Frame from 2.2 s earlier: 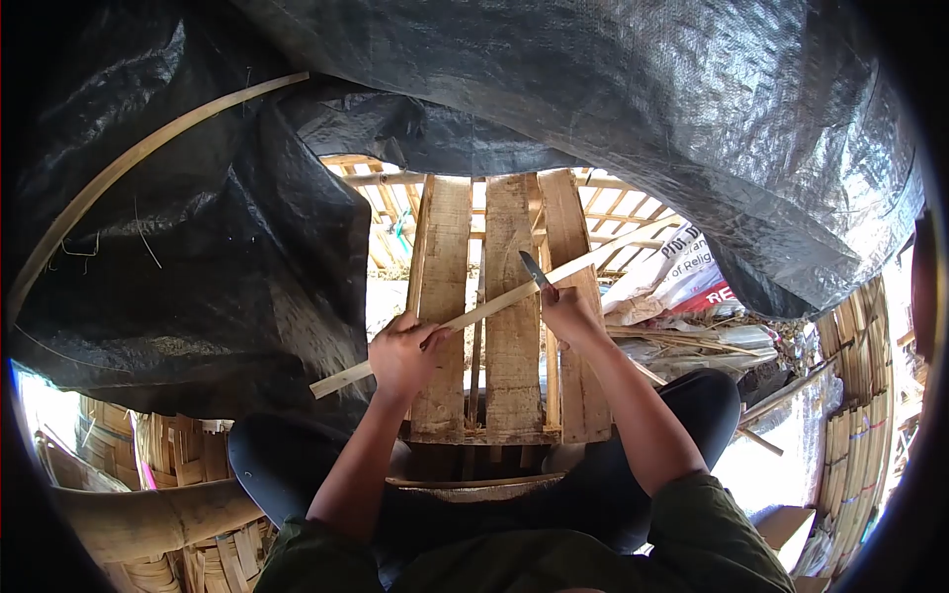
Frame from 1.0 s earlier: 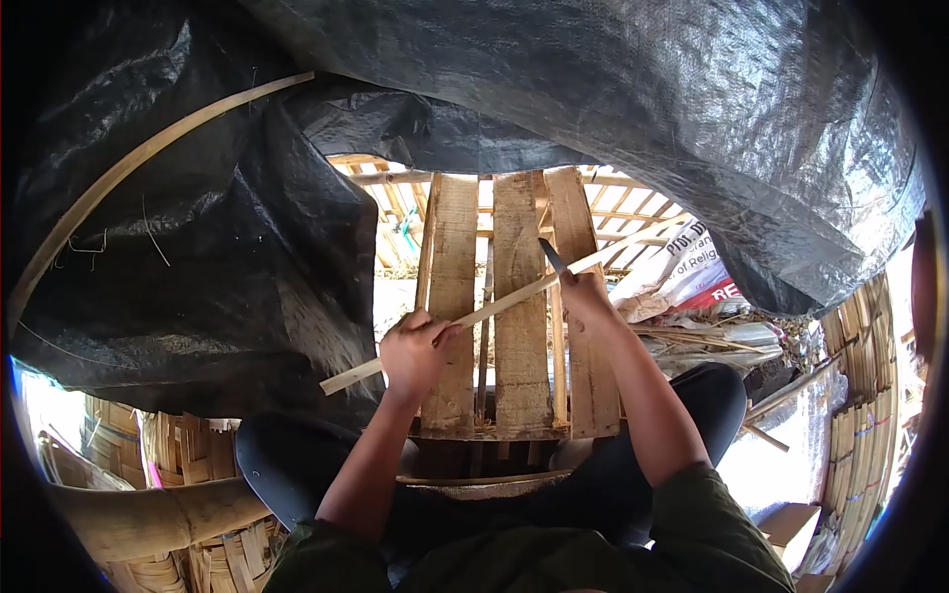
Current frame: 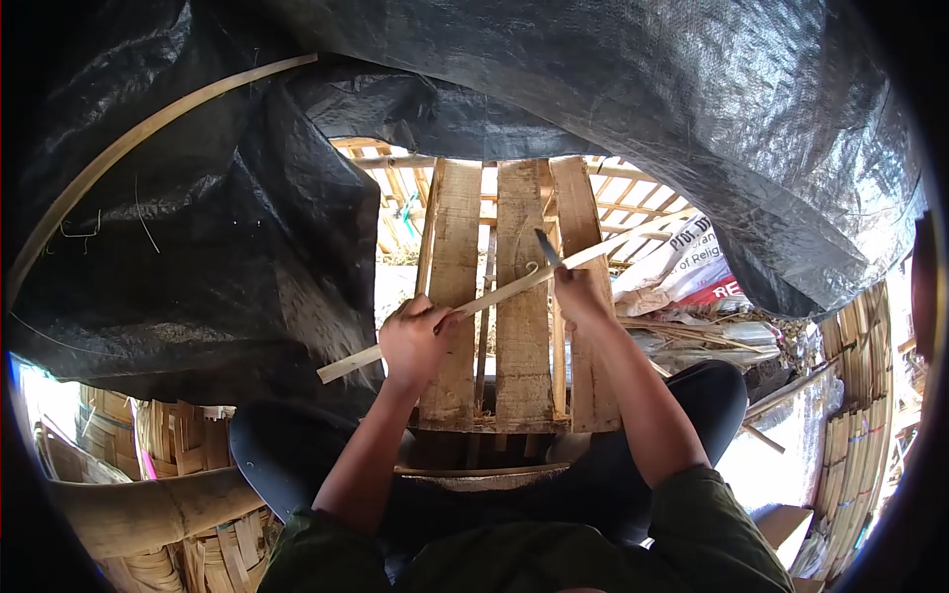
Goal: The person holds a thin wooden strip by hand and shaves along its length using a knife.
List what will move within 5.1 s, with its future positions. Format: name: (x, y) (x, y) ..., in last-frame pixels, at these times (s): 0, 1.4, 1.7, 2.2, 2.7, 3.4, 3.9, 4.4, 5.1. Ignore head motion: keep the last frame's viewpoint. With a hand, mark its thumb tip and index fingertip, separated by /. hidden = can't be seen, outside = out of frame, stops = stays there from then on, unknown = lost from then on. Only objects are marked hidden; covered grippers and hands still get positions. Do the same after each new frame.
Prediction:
small knife with pink handle: (555, 259) (555, 255) (533, 269) (509, 282) (551, 263) (547, 269) (564, 261) (571, 256) (526, 274)
right hand: (556, 266)/(555, 294) (542, 266)/(542, 292) (536, 276)/(532, 298) (515, 292)/(517, 314) (553, 268)/(555, 295) (549, 272)/(548, 303) (562, 265)/(562, 294) (572, 257)/(564, 284) (532, 286)/(529, 307)

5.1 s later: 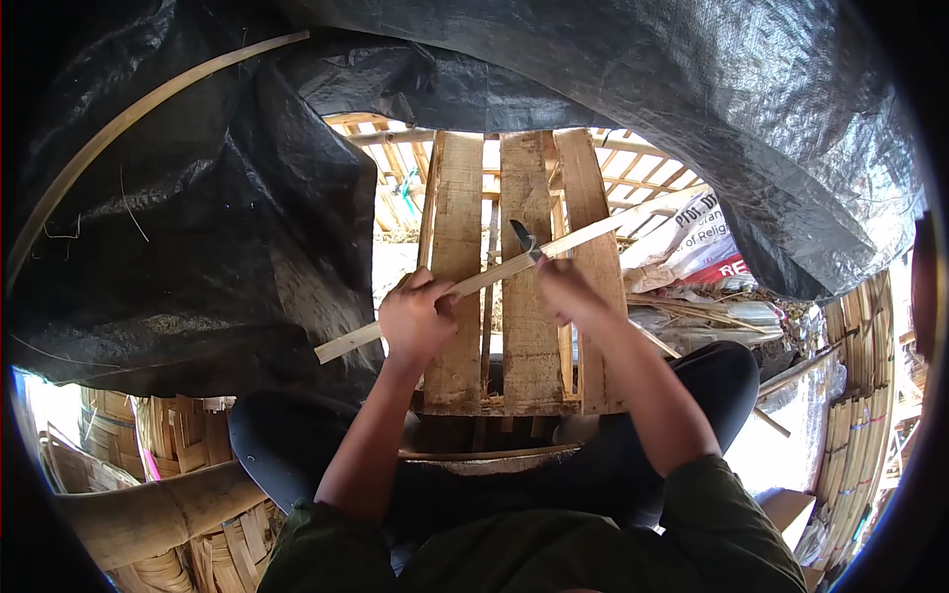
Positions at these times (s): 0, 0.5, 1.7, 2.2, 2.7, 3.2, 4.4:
thin pale wooden strip: (513, 265) (515, 264) (514, 276) (529, 283) (527, 293) stops
small knife with pink handle: (532, 249) (515, 260) (501, 262) (522, 251) (530, 247) (574, 218) (559, 228)
left hand: (449, 295)/(450, 291) (450, 296)/(450, 291) (460, 304)/(461, 296) (471, 313)/(473, 310) (475, 321)/(476, 320) (477, 319)/(477, 315) (478, 318)/(478, 311)
right hand: (539, 261)/(536, 283) (524, 272)/(529, 286) (520, 271)/(524, 279) (541, 261)/(558, 280) (530, 271)/(540, 275) (563, 254)/(576, 263) (575, 241)/(575, 249)

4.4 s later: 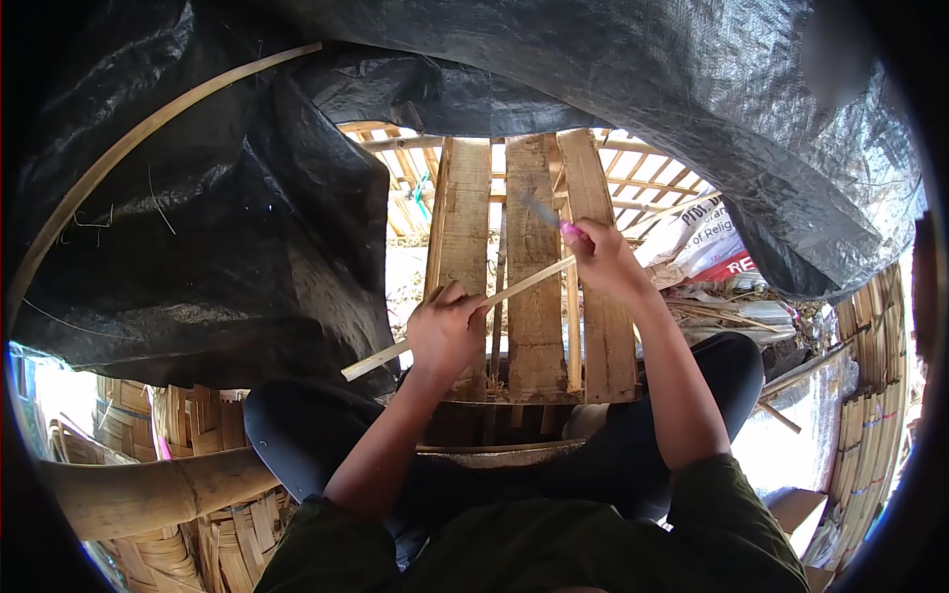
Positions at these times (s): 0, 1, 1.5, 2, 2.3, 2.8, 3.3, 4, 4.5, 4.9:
small knife with pink handle: (559, 222) (534, 257) (560, 229) (553, 257) (539, 252) (517, 244) (510, 247) (514, 248) (543, 221) (579, 228)
left hand: (483, 309)/(483, 302) (479, 305)/(480, 300) (479, 304)/(479, 304) (481, 306)/(480, 299) (480, 307)/(480, 300) (480, 306)/(480, 302) (481, 305)/(480, 304) (480, 298)/(474, 291) (452, 318)/(436, 321) (461, 312)/(443, 318)
right hand: (574, 235)/(575, 242) (576, 264)/(547, 252) (574, 243)/(568, 233) (561, 265)/(558, 266) (554, 275)/(556, 279) (542, 266)/(533, 237) (531, 264)/(518, 236) (536, 265)/(537, 255) (559, 248)/(562, 237) (583, 250)/(591, 250)

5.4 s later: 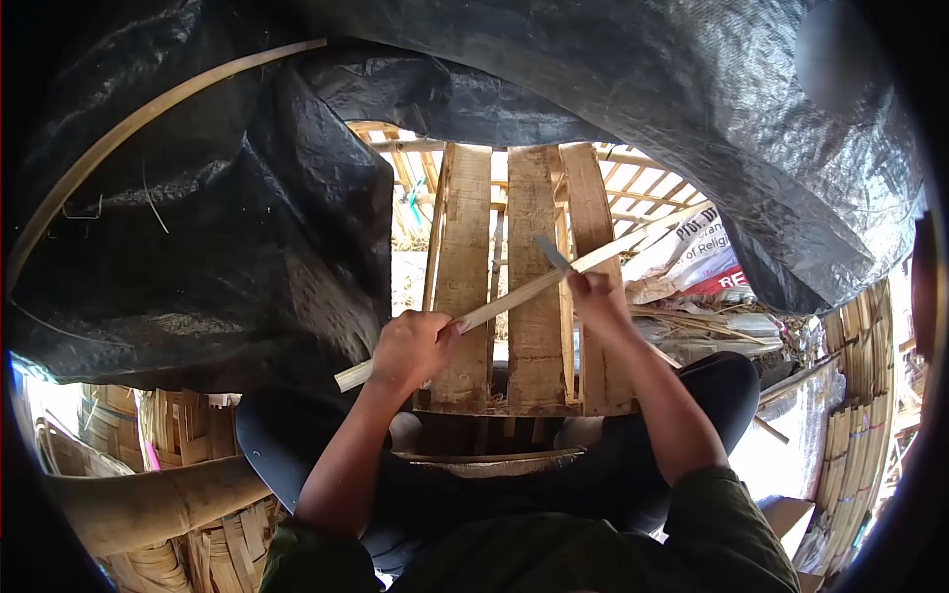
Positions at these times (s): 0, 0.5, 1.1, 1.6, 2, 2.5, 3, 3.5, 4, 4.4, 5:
small knife with pink handle: (562, 264) (556, 262) (587, 255) (601, 250) (576, 266) (573, 265) (602, 250) (602, 247) (582, 266) (581, 260) (557, 268)
left hand: (463, 325)/(444, 337) (457, 315)/(433, 330) (462, 315)/(447, 319) (463, 317)/(448, 316) (464, 321)/(448, 321) (466, 318)/(448, 318) (466, 317)/(448, 317) (462, 315)/(444, 314) stops
right hand: (575, 268)/(579, 283) (571, 260)/(574, 283) (589, 256)/(590, 278) (606, 261)/(603, 276) (590, 273)/(588, 288) (579, 272)/(575, 300) (595, 266)/(587, 282) (599, 261)/(586, 286) (576, 270)/(576, 288) (579, 263)/(576, 282) (563, 276)/(568, 294)

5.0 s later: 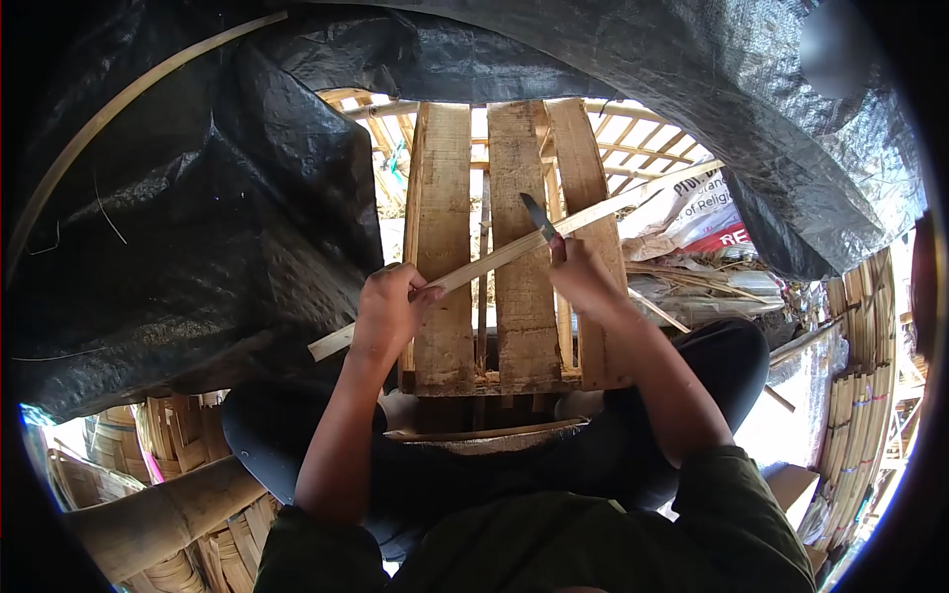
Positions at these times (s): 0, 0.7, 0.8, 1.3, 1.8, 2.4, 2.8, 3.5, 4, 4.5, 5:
small knife with pink handle: (547, 230) (574, 207) (521, 242) (544, 227) (524, 241) (506, 254) (580, 193) (551, 210) (531, 242) (562, 202) (564, 222)
right hand: (555, 239)/(561, 259) (549, 247)/(551, 262) (533, 258)/(534, 272) (550, 232)/(555, 254) (534, 246)/(539, 258) (519, 262)/(533, 289) (591, 205)/(588, 212) (554, 231)/(563, 232) (542, 260)/(549, 236) (575, 220)/(567, 226) (573, 224)/(579, 243)

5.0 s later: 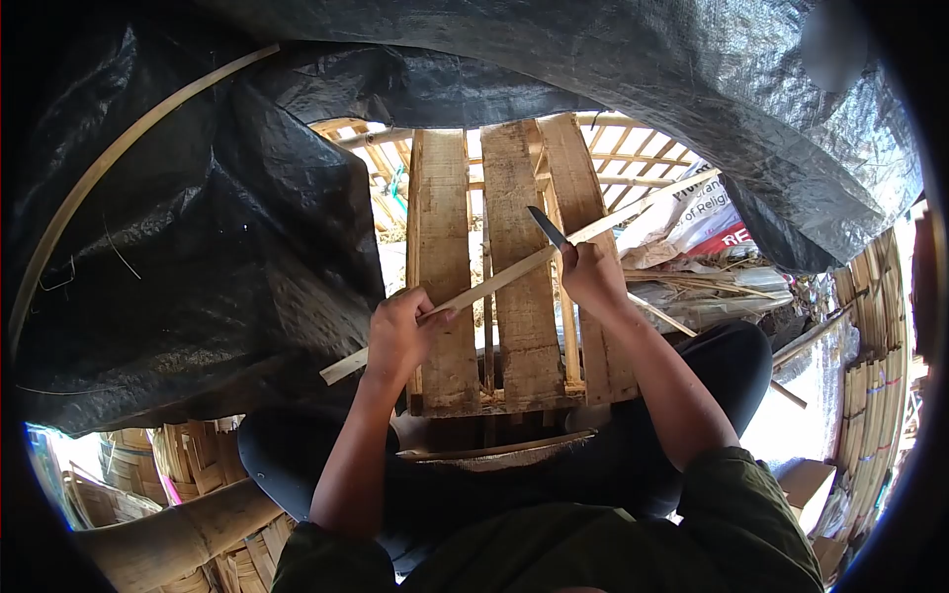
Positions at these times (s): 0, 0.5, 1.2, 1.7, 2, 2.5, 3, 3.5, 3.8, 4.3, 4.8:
small knife with pink handle: (559, 240) (544, 247) (527, 259) (540, 246) (539, 244) (574, 235) (544, 246) (545, 246) (546, 245) (499, 273) (557, 234)
left hand: (454, 313)/(424, 317) (455, 314)/(423, 320) (455, 314)/(423, 319) (462, 321)/(444, 322) (440, 334)/(430, 327) (438, 316)/(434, 311) (435, 312)/(429, 313) (436, 315)/(428, 315) (437, 314)/(428, 314) (436, 315)/(424, 311) (435, 324)/(428, 309)
right hand: (568, 243)/(575, 260) (553, 250)/(559, 273) (540, 261)/(546, 279) (530, 257)/(549, 279) (531, 261)/(550, 283) (582, 239)/(584, 262) (551, 252)/(556, 267) (555, 253)/(561, 277) (553, 249)/(563, 274) (510, 280)/(520, 299) (562, 248)/(563, 259)

